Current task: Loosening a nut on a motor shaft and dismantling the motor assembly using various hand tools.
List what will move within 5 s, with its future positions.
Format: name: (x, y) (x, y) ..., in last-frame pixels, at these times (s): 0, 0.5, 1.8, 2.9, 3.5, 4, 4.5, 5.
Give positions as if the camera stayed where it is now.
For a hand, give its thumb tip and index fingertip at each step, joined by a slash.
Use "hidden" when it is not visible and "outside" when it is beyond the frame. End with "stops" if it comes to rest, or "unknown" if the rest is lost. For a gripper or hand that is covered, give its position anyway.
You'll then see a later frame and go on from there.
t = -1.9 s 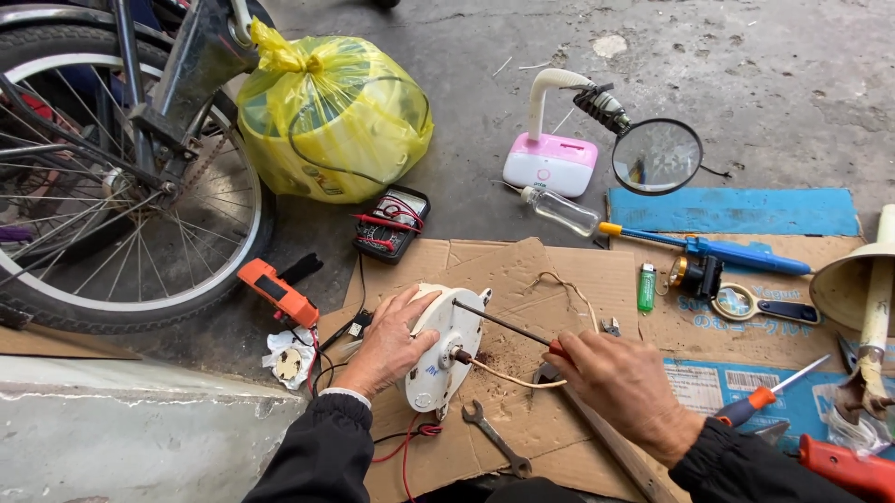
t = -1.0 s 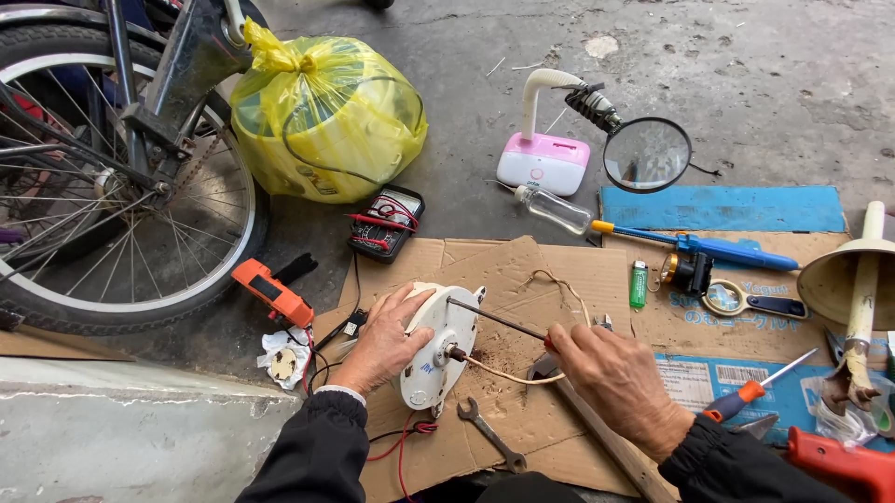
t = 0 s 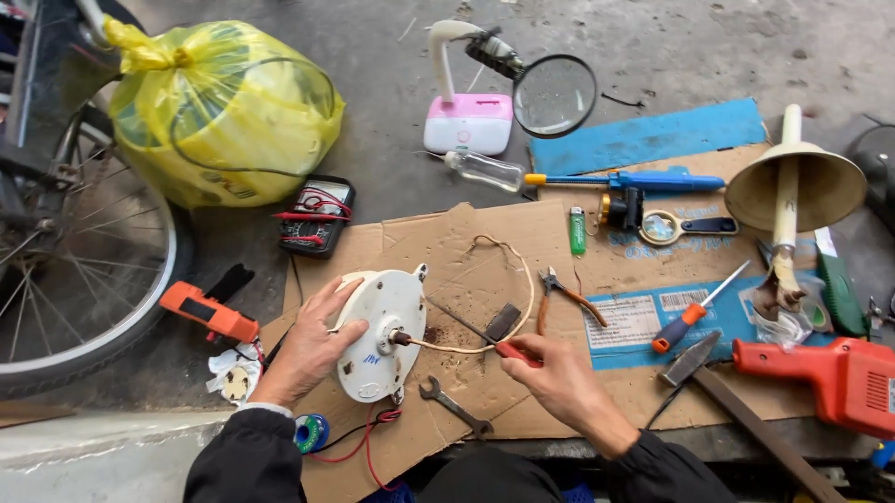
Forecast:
white round fan motor: (379, 335) (367, 335) (355, 337) (347, 336) (347, 335) (350, 338) (356, 344) (344, 334)
long red-handled screwdriver: (501, 347) (491, 350) (479, 338) (477, 331) (456, 315) (465, 315) (477, 324) (476, 314)
left hand: (364, 325)/(363, 279) (348, 328)/(342, 285) (345, 333)/(347, 276) (344, 328)/(337, 273) (344, 329)/(334, 275) (345, 333)/(335, 279) (341, 337)/(341, 284) (343, 330)/(335, 277)
right hand: (504, 359)/(499, 352) (493, 354)/(486, 355) (477, 342)/(480, 344) (463, 340)/(464, 340) (448, 321)/(458, 339) (454, 313)/(468, 333) (490, 321)/(482, 308) (476, 336)/(487, 326)

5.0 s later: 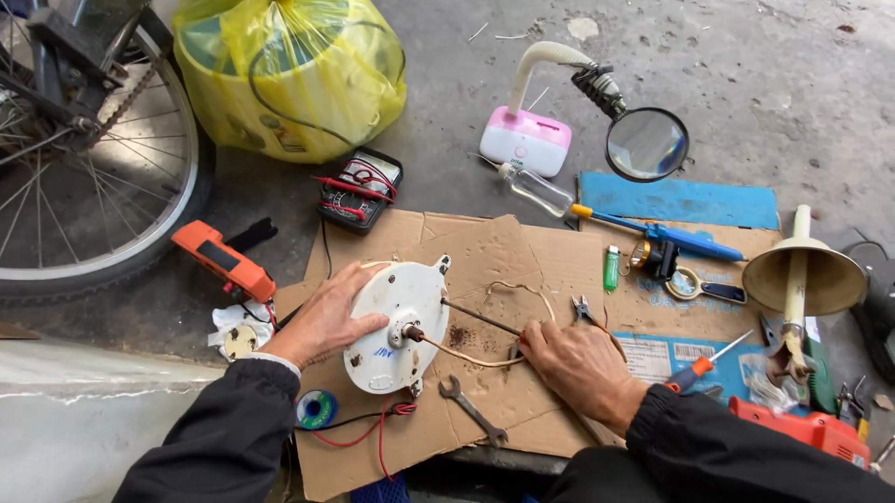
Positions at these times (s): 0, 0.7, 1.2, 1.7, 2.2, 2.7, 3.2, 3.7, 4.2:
long red-handled screwdriver: (526, 335) (520, 344) (529, 330) (520, 330) (526, 339) (570, 460) (484, 458) (482, 453) (472, 455)
right hand: (523, 357)/(534, 349) (511, 353)/(514, 356) (530, 343)/(534, 338) (521, 327)/(526, 328) (521, 353)/(532, 357) (564, 478)/(557, 467) (488, 463)/(478, 478) (482, 455)/(468, 467) (473, 451)/(468, 459)

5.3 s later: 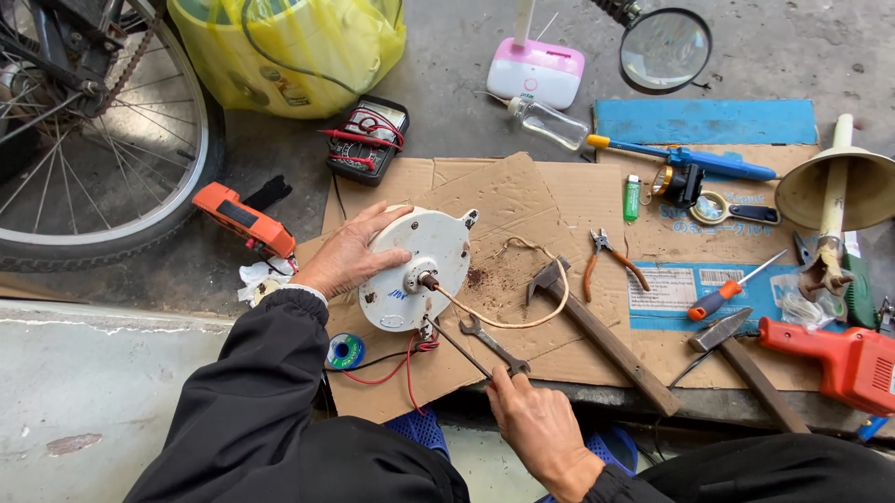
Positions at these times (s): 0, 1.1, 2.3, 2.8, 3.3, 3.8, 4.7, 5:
white round fan motor: (413, 270) (413, 271) (414, 270) (408, 253) (423, 263) (431, 270) stops
long red-handled screwdriver: (494, 380) (488, 374) (498, 372) (497, 382) (501, 431) (520, 379) stops
left hand: (407, 258)/(413, 210) (408, 259)/(413, 208) (408, 254)/(412, 205) (397, 235)/(397, 197) (416, 249)/(410, 202) (425, 254)/(418, 206) stops
right hand: (488, 390)/(499, 378) (486, 375)/(489, 388) (492, 376)/(511, 384) (492, 390)/(502, 410) (495, 437)/(504, 441) (523, 385)/(517, 395) (520, 385)/(519, 386) (518, 383)/(514, 383)

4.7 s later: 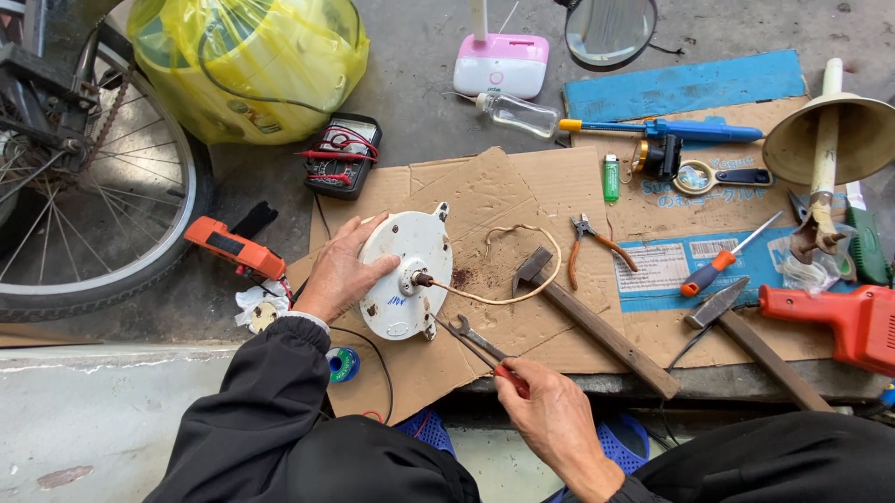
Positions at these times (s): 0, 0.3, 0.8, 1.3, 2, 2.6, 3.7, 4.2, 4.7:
long red-handled screwdriver: (499, 370) (496, 372) (497, 365) (501, 360) (503, 359) (503, 367) (506, 350) stops
right hand: (499, 382)/(500, 383) (497, 381)/(496, 381) (496, 371)/(513, 380) (498, 367)/(514, 373) (496, 359)/(509, 371) (501, 370)/(510, 372) (536, 349)/(538, 342) (536, 361)/(529, 343) (512, 356)/(522, 360)

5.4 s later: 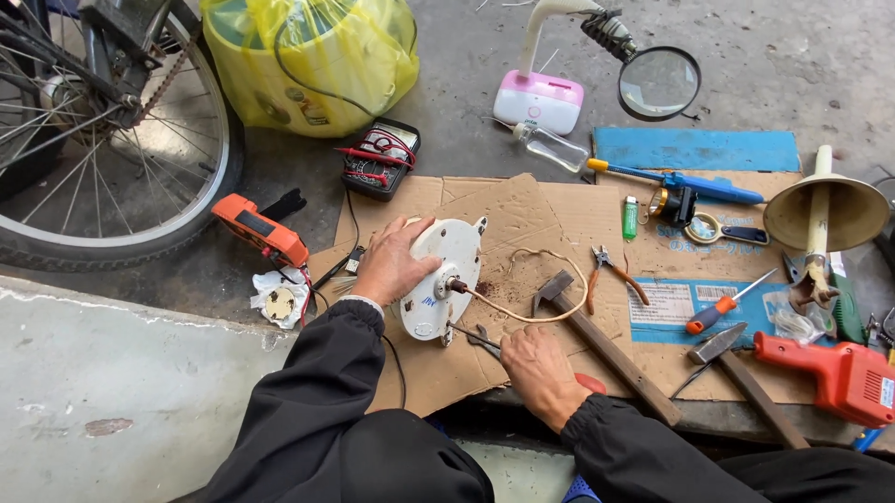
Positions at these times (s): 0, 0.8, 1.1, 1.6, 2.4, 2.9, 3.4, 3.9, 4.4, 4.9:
white round fan motor: (438, 278) (439, 278) (439, 278) (441, 280) (451, 276) (448, 276) (450, 275) (452, 274) (450, 275) (458, 276)
right hand: (517, 359)/(516, 358) (519, 352)/(521, 355) (509, 354)/(515, 353) (504, 368)/(520, 383) (514, 359)/(528, 375) (513, 362)/(525, 376) (505, 352)/(512, 373) (510, 351)/(509, 351) (507, 354)/(508, 355) (495, 345)/(496, 356)

